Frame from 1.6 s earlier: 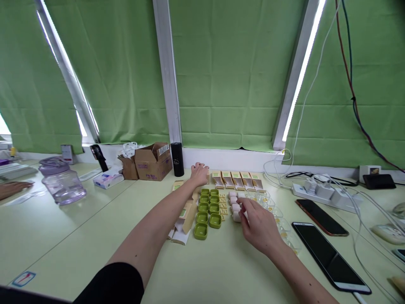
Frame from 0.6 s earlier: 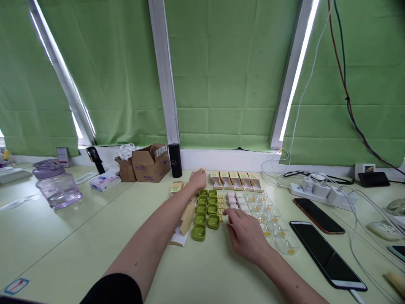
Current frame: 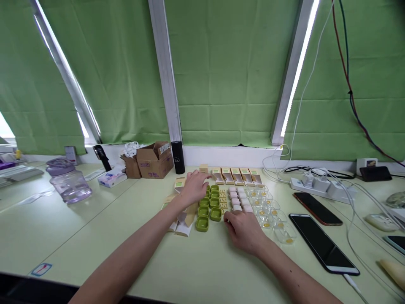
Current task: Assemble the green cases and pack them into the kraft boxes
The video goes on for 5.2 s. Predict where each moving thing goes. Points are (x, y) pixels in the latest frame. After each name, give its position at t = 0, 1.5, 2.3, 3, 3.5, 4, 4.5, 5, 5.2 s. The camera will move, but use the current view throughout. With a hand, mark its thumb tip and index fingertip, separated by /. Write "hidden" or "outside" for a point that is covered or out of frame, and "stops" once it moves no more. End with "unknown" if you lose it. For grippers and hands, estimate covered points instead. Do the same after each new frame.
green square case base: (202, 225) (221, 203) (225, 202) (225, 202) (227, 201) (226, 205) (218, 196) stops
left hand: (207, 183)/(212, 178) (216, 204)/(218, 194) (217, 206)/(220, 195) (218, 202)/(219, 200) (217, 204)/(220, 204) (220, 210)/(224, 195) (216, 203)/(215, 189) (219, 201)/(214, 187) (219, 200)/(214, 187)
right hand: (230, 224)/(227, 225) (232, 211)/(224, 212) (233, 207)/(231, 198) (228, 210)/(227, 195) (229, 208)/(229, 196) (229, 206)/(225, 199) (231, 214)/(222, 213) (232, 223)/(223, 222) (233, 223)/(222, 220)

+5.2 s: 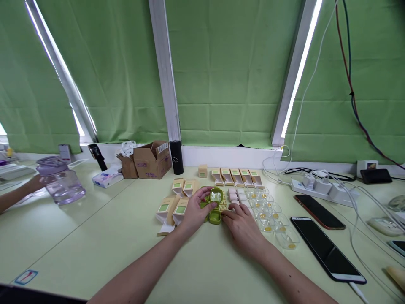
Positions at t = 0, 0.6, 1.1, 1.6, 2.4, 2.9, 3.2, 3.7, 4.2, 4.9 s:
green square case base: (216, 196) (218, 198) (223, 203) (224, 205) (224, 209) (225, 210) (225, 211) (225, 212) (223, 206) (227, 206)
small yellow ring clip: (223, 214) (230, 205) (235, 200) (232, 204) (227, 208) (227, 209) (227, 208) (226, 207) (225, 206) (222, 206)
left hand: (219, 203)/(214, 189) (218, 205)/(215, 191) (220, 212)/(221, 197) (221, 214)/(222, 198) (224, 217)/(225, 201) (225, 218)/(226, 202) (225, 219)/(226, 203) (226, 219)/(227, 203) (220, 212)/(222, 197) (222, 206)/(222, 206)
right hand: (233, 227)/(222, 224) (234, 206)/(231, 206) (238, 198)/(235, 202) (233, 206)/(234, 203) (233, 211)/(227, 209) (232, 210)/(227, 211) (232, 210)/(228, 212) (231, 211)/(226, 212) (232, 215)/(226, 198) (233, 212)/(229, 198)

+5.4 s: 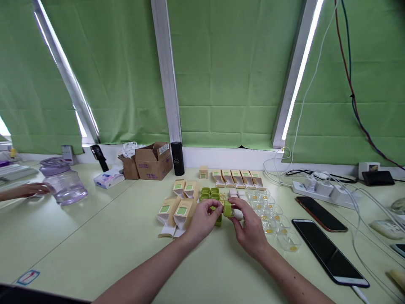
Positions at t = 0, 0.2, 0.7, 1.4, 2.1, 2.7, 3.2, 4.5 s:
left hand: (226, 206)/(223, 209) (226, 205)/(222, 209) (226, 205)/(222, 209) (226, 204)/(222, 207) (221, 200)/(219, 203) (224, 214)/(226, 198) stops
right hand: (234, 215)/(229, 201) (234, 215)/(229, 202) (234, 215)/(229, 201) (234, 215)/(230, 201) (234, 214)/(231, 199) (233, 215)/(229, 203) (233, 216)/(224, 208) (233, 215)/(224, 208)

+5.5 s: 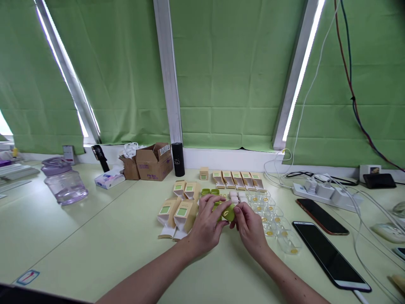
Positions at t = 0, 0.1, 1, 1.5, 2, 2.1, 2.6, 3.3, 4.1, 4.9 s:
green square case base: (228, 213) (228, 214) (215, 199) (215, 200) (215, 199) (215, 199) (215, 198) (215, 198) (215, 199) (217, 205)
pale pink rounded cube: hidden hidden hidden hidden hidden (245, 216) (244, 217) (234, 198) (232, 200) (228, 205)
left hand: (223, 219)/(232, 204) (221, 219)/(233, 206) (218, 208)/(213, 193) (219, 208)/(213, 193) (219, 207)/(212, 193) (219, 207)/(212, 193) (219, 206)/(212, 192) (218, 205)/(212, 191) (216, 206)/(213, 191) (220, 214)/(220, 198)
right hand: (235, 207)/(233, 217) (234, 208)/(232, 217) (241, 216)/(233, 211) (246, 218)/(241, 211) (244, 224)/(243, 213) (249, 227)/(246, 216) (248, 219)/(245, 214) (236, 196)/(235, 191) (231, 204)/(231, 195) (228, 204)/(228, 204)

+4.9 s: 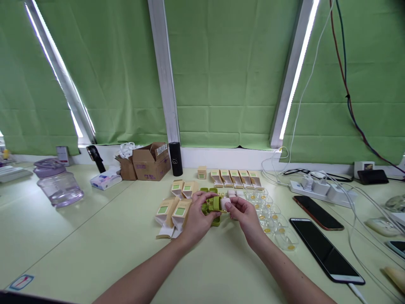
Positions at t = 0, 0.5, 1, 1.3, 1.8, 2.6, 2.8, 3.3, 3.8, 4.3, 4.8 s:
pale pink rounded cube: (225, 203) (225, 206) (225, 205) (225, 204) (220, 202) (222, 208) (221, 208) stops
left hand: (218, 213)/(217, 196) (219, 215)/(219, 199) (221, 217)/(218, 200) (222, 215)/(219, 200) (217, 200)/(223, 199) (220, 206)/(224, 193) (220, 207)/(223, 193) (222, 205)/(219, 198) (219, 206)/(220, 197) (225, 208)/(224, 195) (224, 207)/(224, 195)
right hand: (225, 202)/(225, 202) (225, 203)/(224, 206) (224, 203)/(224, 209) (223, 202)/(223, 209) (225, 210)/(225, 200) (226, 211)/(220, 201) (226, 212)/(218, 200) stops

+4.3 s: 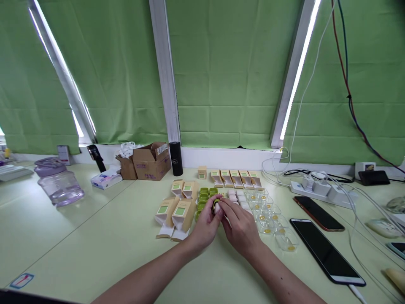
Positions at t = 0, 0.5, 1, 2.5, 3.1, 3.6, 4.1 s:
green square case base: (216, 206) (216, 206) (218, 205) (218, 201) (212, 196) stops
pale pink rounded cube: (218, 208) (218, 208) (219, 206) (222, 205) (216, 198) stops
clear plastic case lid: (287, 243) (287, 243) (287, 243) (287, 243) (287, 243) (288, 240) (273, 224)
left hand: (225, 208)/(225, 195) (224, 207)/(224, 196) (223, 207)/(222, 193) (220, 207)/(218, 193) (212, 197)/(214, 197) stops
right hand: (224, 213)/(217, 201) (225, 212)/(217, 200) (226, 212)/(221, 197) (232, 200)/(225, 208) (240, 199)/(238, 206) (299, 241)/(287, 233) (283, 229)/(282, 233)

